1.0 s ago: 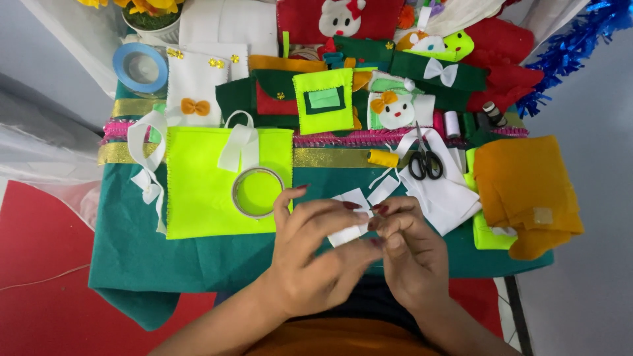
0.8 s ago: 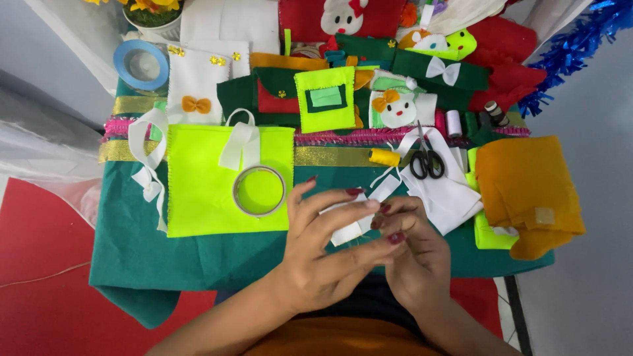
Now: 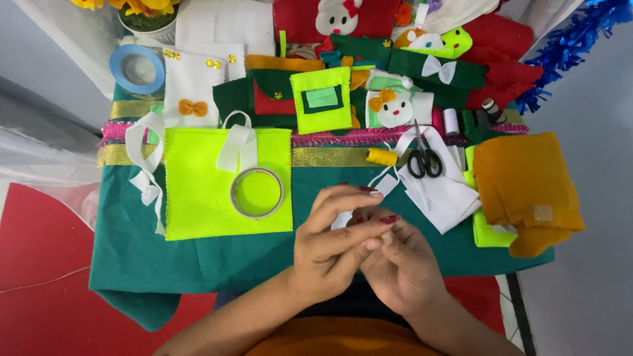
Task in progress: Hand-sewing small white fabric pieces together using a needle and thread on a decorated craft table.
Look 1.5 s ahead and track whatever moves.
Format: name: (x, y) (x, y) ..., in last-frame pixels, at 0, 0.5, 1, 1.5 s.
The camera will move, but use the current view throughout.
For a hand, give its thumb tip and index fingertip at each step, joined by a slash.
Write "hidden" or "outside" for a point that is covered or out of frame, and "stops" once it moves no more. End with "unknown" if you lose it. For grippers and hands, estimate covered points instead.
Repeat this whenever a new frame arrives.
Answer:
needle with yellow thread: (382, 240) (359, 229) (342, 232) (341, 221)
left hand: (374, 239)/(389, 225) (360, 223)/(375, 224) (336, 208)/(347, 210) (338, 194)/(349, 203)
right hand: (383, 233)/(372, 228) (362, 227)/(350, 228) (344, 251)/(341, 256) (343, 236)/(337, 241)

